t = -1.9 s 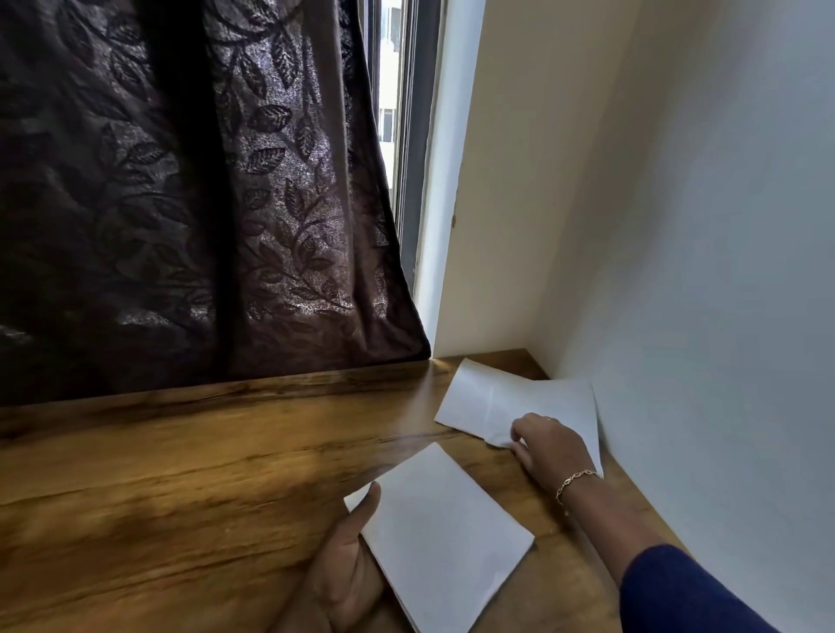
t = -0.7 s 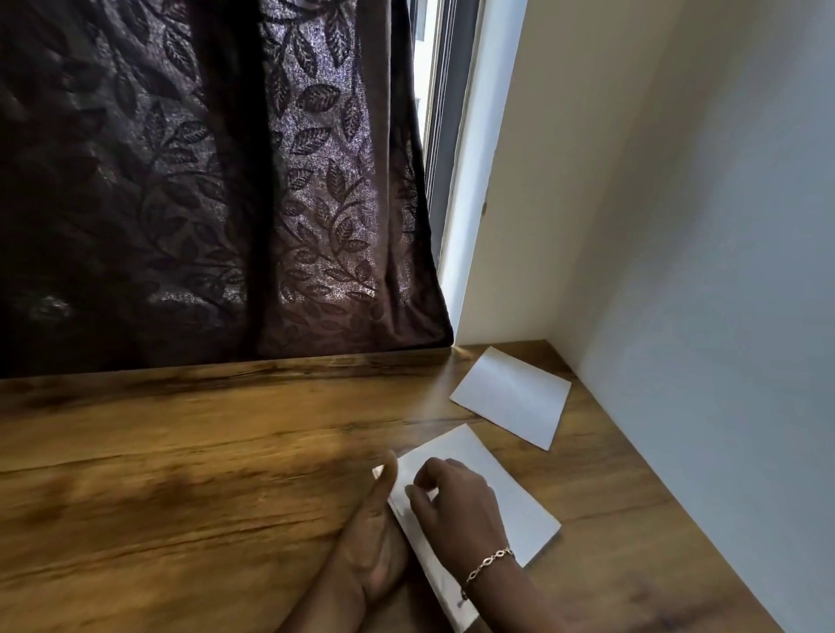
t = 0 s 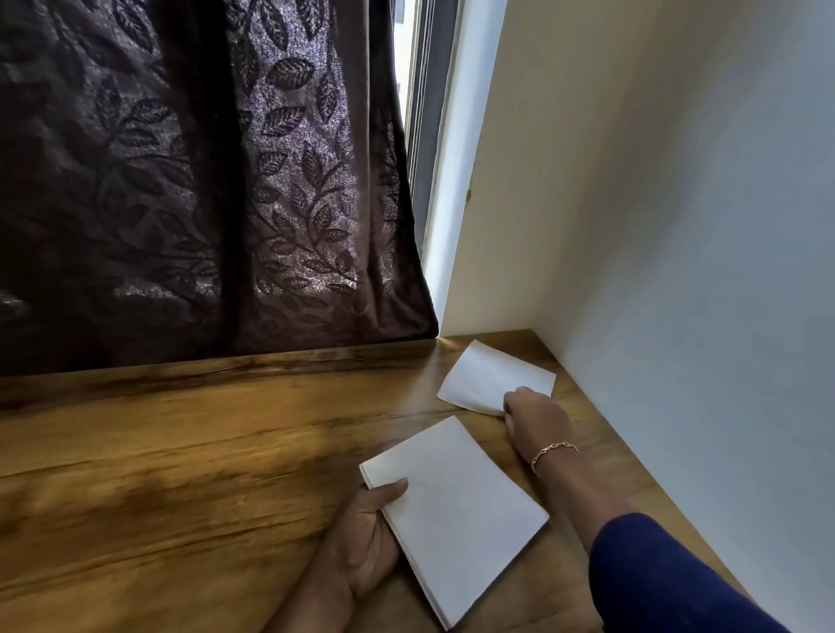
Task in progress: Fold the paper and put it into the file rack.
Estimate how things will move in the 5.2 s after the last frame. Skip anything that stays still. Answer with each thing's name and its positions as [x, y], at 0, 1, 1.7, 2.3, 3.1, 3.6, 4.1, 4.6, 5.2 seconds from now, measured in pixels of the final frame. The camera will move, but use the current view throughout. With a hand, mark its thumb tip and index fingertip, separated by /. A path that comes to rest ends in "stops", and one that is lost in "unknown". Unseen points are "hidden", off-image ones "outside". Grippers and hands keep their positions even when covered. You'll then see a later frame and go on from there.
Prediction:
stack of white paper napkins: [453, 516] [436, 515] [384, 526] [286, 603] outside outside outside outside outside
white paper napkin: [493, 380] [440, 500] hidden hidden hidden hidden hidden hidden hidden
left hand: [431, 496]/[434, 463] [423, 504]/[428, 467] [361, 537]/[373, 483] [255, 589]/[267, 528] outside/[122, 618] outside/[163, 632] outside outside unknown
right hand: [512, 398]/[509, 402] [466, 495]/[458, 485] [421, 542]/[426, 485] [291, 630]/[320, 549] outside/[235, 592] [257, 550]/[247, 518] outside outside outside

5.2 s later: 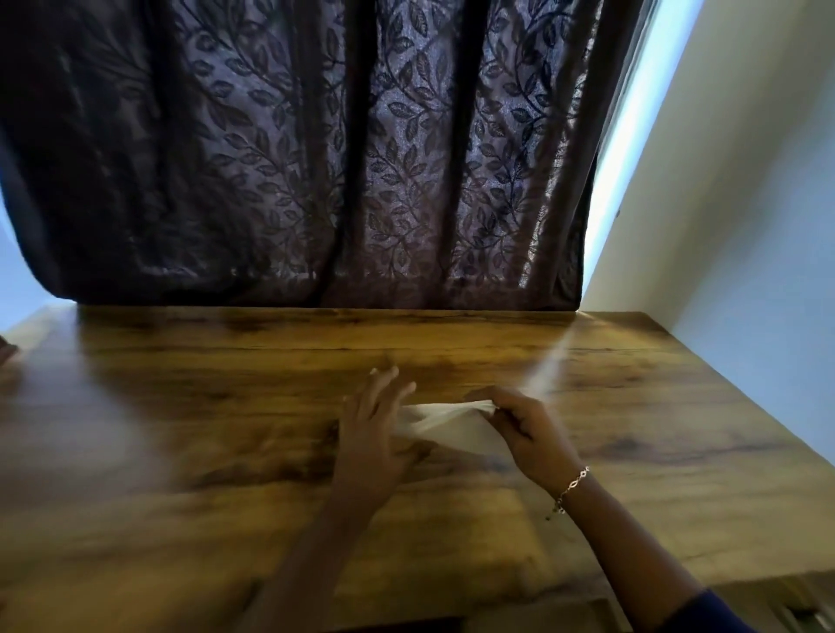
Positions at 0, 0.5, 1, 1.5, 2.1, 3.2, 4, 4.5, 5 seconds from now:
stack of white paper napkins: [454, 426] [346, 469] [145, 446] outside outside outside [156, 329] [332, 325] [370, 301]
brown wooden napkin holder: [7, 350] [7, 350] [7, 350] [7, 350] [7, 350] outside [172, 358] [337, 357] [370, 327]
left hand: [443, 431]/[417, 378] [304, 501]/[298, 478] [83, 495]/[94, 481] outside outside outside [108, 365]/[107, 340] [305, 356]/[298, 327] [344, 323]/[337, 293]
right hand: [486, 408]/[466, 411] [365, 481]/[359, 439] [219, 445]/[225, 435] [89, 370]/[82, 370] outside outside [217, 352]/[212, 304] [367, 359]/[362, 329] [392, 326]/[397, 305]

